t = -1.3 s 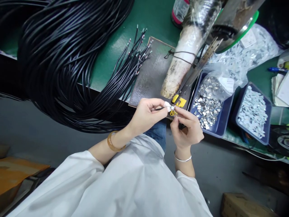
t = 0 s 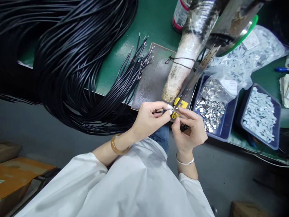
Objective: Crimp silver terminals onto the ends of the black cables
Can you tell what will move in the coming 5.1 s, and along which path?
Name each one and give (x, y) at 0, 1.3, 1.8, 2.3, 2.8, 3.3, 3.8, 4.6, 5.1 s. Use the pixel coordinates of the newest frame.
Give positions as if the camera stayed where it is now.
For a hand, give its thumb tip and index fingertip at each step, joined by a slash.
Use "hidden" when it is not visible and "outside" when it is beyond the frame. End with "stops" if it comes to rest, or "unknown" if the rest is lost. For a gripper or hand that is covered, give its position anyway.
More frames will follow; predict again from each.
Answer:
black cable: (159, 112) (160, 112) (158, 112) (158, 119) (166, 123) (160, 120) (161, 114) (161, 117) (141, 111)
small silver terminal: (175, 110) (176, 109) (175, 110) (173, 117) (176, 118) (176, 117) (177, 113) (177, 114) (152, 108)
left hand: (171, 113)/(173, 116) (171, 112)/(174, 113) (169, 112)/(172, 114) (171, 120)/(173, 126) (169, 123)/(174, 121) (171, 119)/(174, 121) (175, 115)/(175, 115) (174, 119)/(173, 120) (153, 112)/(154, 109)
right hand: (176, 118)/(177, 120) (176, 116)/(177, 117) (175, 117)/(176, 118) (172, 122)/(172, 122) (180, 118)/(179, 117) (180, 117)/(178, 116) (176, 119)/(178, 121) (183, 121)/(184, 122) (205, 116)/(205, 120)

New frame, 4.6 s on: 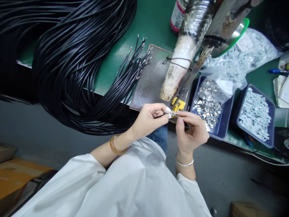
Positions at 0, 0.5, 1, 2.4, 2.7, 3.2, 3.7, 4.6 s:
black cable: (159, 116) (140, 110) hidden hidden hidden hidden hidden hidden
black cable: hidden hidden hidden (156, 120) (161, 121) (156, 118) (156, 114) (158, 109)
small silver terminal: (174, 113) (150, 108) hidden hidden hidden hidden hidden hidden
small silver terminal: hidden hidden hidden (172, 116) (171, 114) (178, 114) (173, 112) (173, 108)
left hand: (172, 118)/(171, 119) (151, 111)/(153, 108) (127, 84)/(121, 76) (170, 121)/(169, 122) (168, 122)/(168, 123) (172, 120)/(169, 118) (172, 116)/(171, 116) (173, 110)/(171, 112)
right hand: (181, 119)/(181, 120) (202, 116)/(202, 119) (201, 112)/(200, 115) (174, 118)/(173, 118) (173, 120)/(171, 120) (181, 121)/(181, 120) (176, 120)/(177, 120) (174, 114)/(175, 114)

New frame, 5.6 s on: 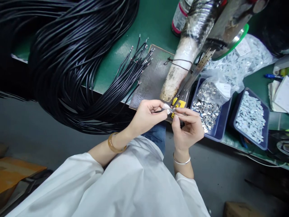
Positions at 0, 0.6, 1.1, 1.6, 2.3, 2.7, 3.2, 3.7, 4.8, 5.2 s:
black cable: (158, 111) (157, 112) (157, 112) (157, 112) (158, 112) (158, 110) (158, 113) (155, 119) (157, 115) (158, 113)
small silver terminal: (173, 110) (172, 110) (173, 110) (173, 110) (174, 110) (174, 108) (174, 111) (171, 119) (173, 111) (174, 110)
left hand: (171, 113)/(170, 114) (169, 113)/(169, 115) (169, 113)/(171, 114) (169, 113)/(172, 113) (170, 113)/(170, 114) (171, 111)/(170, 112) (170, 116)/(171, 117) (167, 122)/(170, 121) (167, 115)/(169, 115) (167, 112)/(171, 112)

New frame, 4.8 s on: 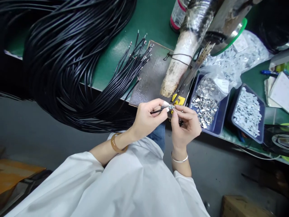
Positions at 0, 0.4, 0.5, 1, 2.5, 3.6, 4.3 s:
black cable: (157, 111) (158, 109) (158, 109) (162, 126) hidden hidden hidden
small silver terminal: (173, 107) (174, 105) (174, 106) (171, 127) hidden hidden hidden
left hand: (167, 111)/(168, 111) (167, 108)/(171, 107) (166, 109)/(170, 107) (164, 127)/(167, 128) (146, 124)/(147, 122) (167, 117)/(165, 119) (170, 116)/(166, 116)
right hand: (173, 113)/(175, 114) (174, 110)/(175, 111) (173, 111)/(174, 113) (199, 127)/(203, 125) (196, 106)/(198, 110) (196, 108)/(197, 111) (194, 114)/(197, 118)

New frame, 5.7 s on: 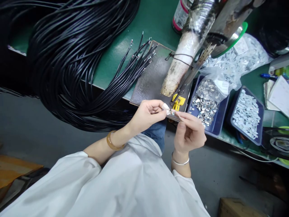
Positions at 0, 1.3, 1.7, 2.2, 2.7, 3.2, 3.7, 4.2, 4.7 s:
black cable: (157, 111) (158, 109) (159, 106) (159, 106) (159, 106) (160, 105) (159, 110) (157, 112) (159, 105)
small silver terminal: (174, 112) (173, 106) (174, 105) (173, 105) (174, 105) (174, 105) (173, 108) (173, 110) (173, 102)
left hand: (172, 114)/(169, 114) (172, 110)/(172, 113) (171, 108)/(172, 111) (171, 107)/(173, 110) (172, 108)/(172, 111) (173, 107)/(173, 109) (172, 113)/(170, 113) (172, 111)/(170, 114) (169, 105)/(171, 108)
right hand: (181, 120)/(180, 118) (173, 116)/(174, 118) (174, 113)/(175, 114) (173, 113)/(175, 114) (174, 113)/(175, 114) (174, 112)/(175, 113) (174, 114)/(175, 115) (174, 115)/(175, 114) (173, 111)/(173, 110)

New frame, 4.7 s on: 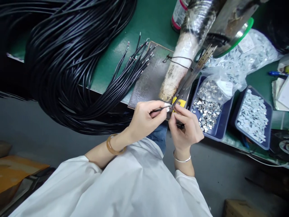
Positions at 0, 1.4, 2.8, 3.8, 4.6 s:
black cable: (157, 110) (154, 116) (158, 136) hidden hidden
small silver terminal: (172, 107) (171, 115) (167, 138) hidden hidden
left hand: (167, 110)/(170, 113) (170, 117)/(170, 117) (162, 137)/(164, 139) (131, 100)/(134, 98) (172, 122)/(167, 122)
right hand: (172, 115)/(172, 115) (173, 118)/(172, 119) (226, 141)/(248, 138) (198, 112)/(198, 115) (182, 120)/(182, 121)

